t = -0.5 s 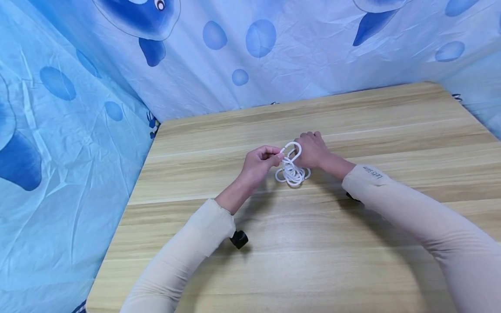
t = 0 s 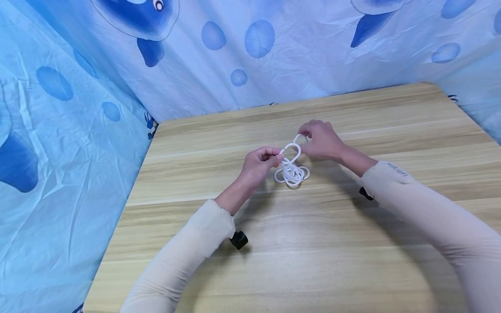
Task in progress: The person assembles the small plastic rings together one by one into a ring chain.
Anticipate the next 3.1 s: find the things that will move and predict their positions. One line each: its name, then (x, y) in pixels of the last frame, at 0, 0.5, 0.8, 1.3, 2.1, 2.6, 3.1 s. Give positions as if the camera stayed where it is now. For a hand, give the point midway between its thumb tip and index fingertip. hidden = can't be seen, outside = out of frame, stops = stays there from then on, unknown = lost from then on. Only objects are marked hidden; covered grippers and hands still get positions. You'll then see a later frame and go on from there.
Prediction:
small white plastic ring: (299, 141) (304, 132) (300, 130) (292, 140) (291, 146) (290, 152) (289, 155)
right hand: (293, 142) (299, 132) (296, 129) (287, 139) (286, 147) (284, 153) (284, 155)

